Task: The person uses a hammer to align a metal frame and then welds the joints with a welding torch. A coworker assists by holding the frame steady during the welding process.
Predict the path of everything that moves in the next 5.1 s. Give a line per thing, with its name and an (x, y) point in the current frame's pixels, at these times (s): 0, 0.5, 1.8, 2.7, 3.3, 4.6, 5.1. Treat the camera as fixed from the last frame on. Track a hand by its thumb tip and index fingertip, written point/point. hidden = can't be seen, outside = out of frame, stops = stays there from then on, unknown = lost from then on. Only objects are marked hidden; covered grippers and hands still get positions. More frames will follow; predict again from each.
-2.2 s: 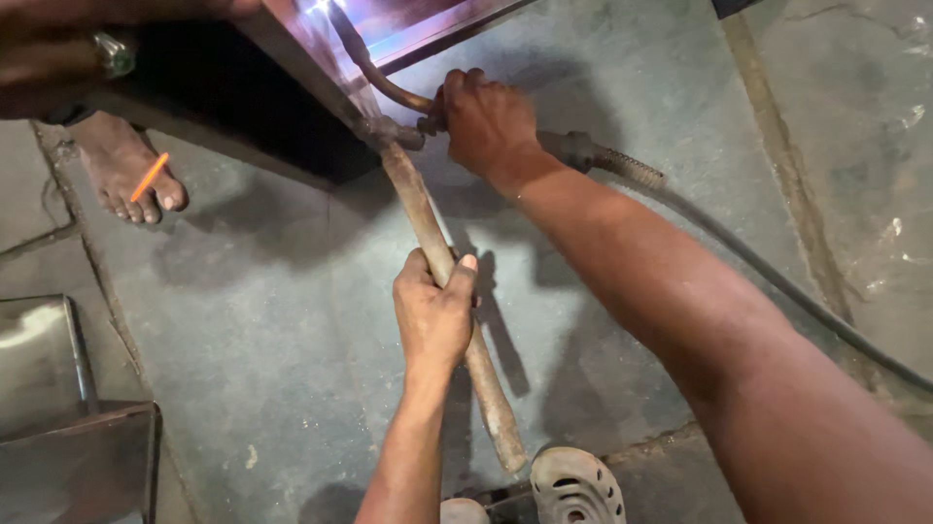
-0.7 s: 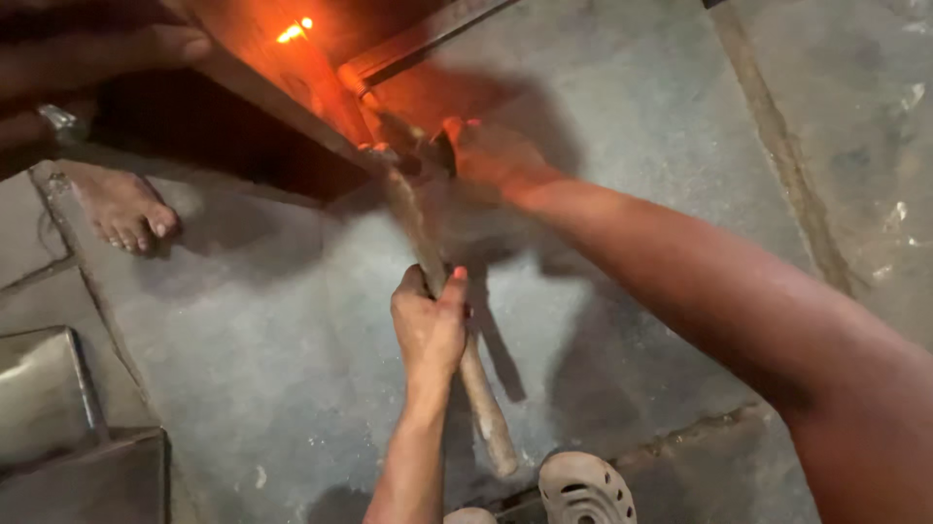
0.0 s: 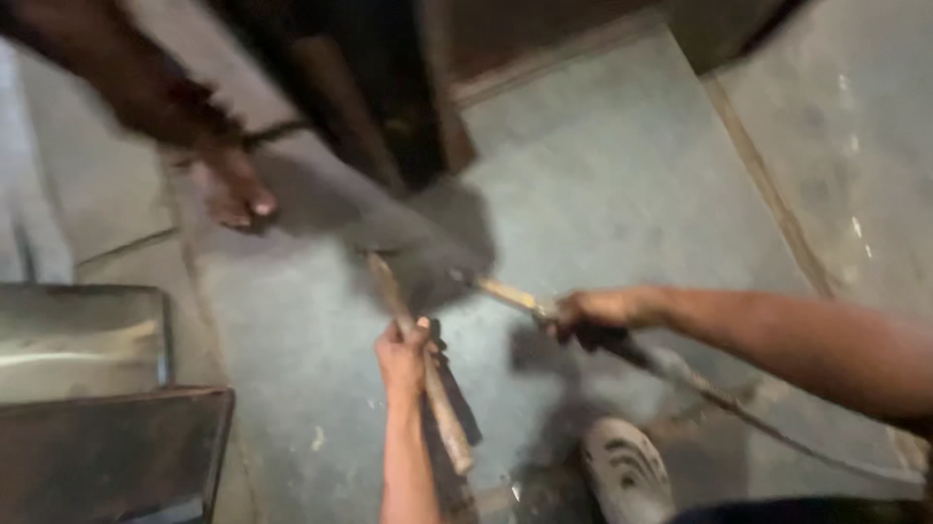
wooden-handled ball-peen hammer: (417, 349) (386, 351) (384, 254) (362, 266) (362, 295) (342, 346) (338, 343)
welding torch with hose: (569, 320) (473, 250) (433, 131) (436, 128) (421, 181) (427, 196) (423, 192)
left hand: (427, 318)/(425, 324) (388, 320)/(393, 324) (372, 218)/(383, 224) (349, 237)/(362, 232) (350, 266)/(360, 263) (336, 320)/(346, 315) (334, 318)/(343, 312)
right hand: (554, 330)/(553, 332) (430, 261)/(442, 239) (407, 138)/(423, 120) (414, 150)/(425, 135) (406, 201)/(426, 179) (417, 208)/(438, 185) (416, 204)/(436, 186)

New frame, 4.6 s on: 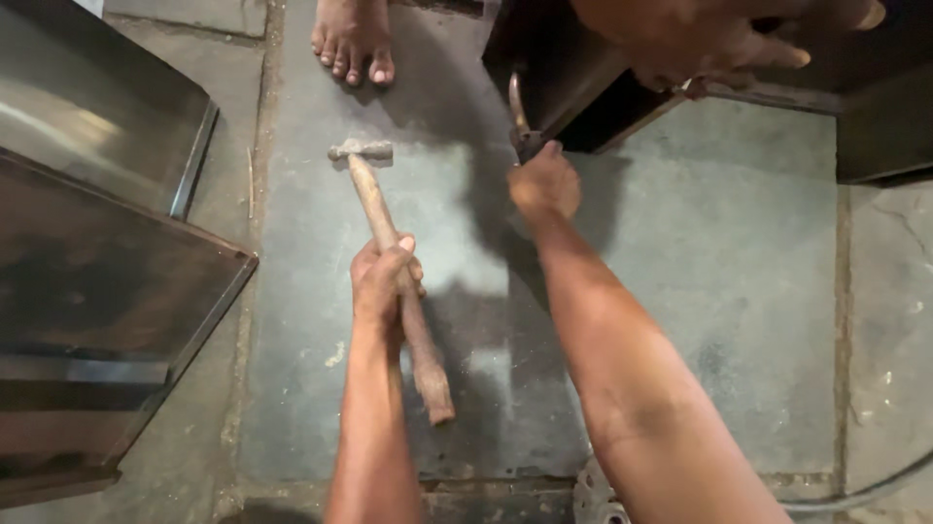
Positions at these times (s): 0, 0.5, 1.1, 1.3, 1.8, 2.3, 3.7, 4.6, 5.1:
wooden-handled ball-peen hammer: (398, 272) (397, 267) (406, 270) (405, 275) (415, 262) (421, 266) (403, 275) (424, 277) (428, 262)
welding torch with hose: (532, 160) (530, 154) (532, 153) (531, 155) (529, 188) (529, 205) (538, 158) (566, 151) (564, 146)
left hand: (409, 244)/(413, 242) (410, 241)/(413, 238) (417, 241)/(419, 238) (417, 240)/(419, 239) (427, 232)/(430, 234) (434, 237)/(437, 235) (418, 245)/(420, 239) (433, 245)/(439, 236) (447, 233)/(450, 229)
right hand: (517, 168)/(548, 156) (517, 163)/(545, 155) (516, 163)/(545, 155) (516, 164)/(542, 154) (503, 195)/(536, 184) (493, 205)/(519, 206) (506, 132)/(556, 122) (550, 123)/(564, 137) (552, 124)/(561, 133)

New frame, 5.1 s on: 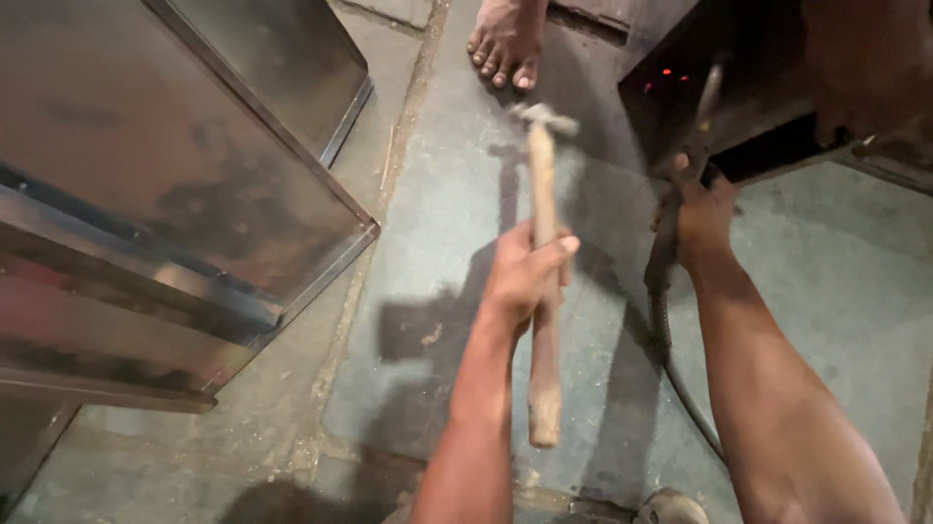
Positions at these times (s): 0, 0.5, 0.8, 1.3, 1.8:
wooden-handled ball-peen hammer: (545, 265) (628, 223) (620, 231) (617, 231) (587, 267)
welding torch with hose: (682, 182) (686, 173) (685, 173) (684, 171) (642, 208)
left hand: (574, 241)/(571, 238) (668, 206)/(651, 202) (659, 212)/(644, 211) (657, 211)/(644, 208) (620, 242)/(611, 240)
right hand: (677, 158)/(680, 169) (678, 153)/(676, 150) (677, 154)/(676, 155) (676, 153)/(674, 146) (624, 199)/(629, 201)

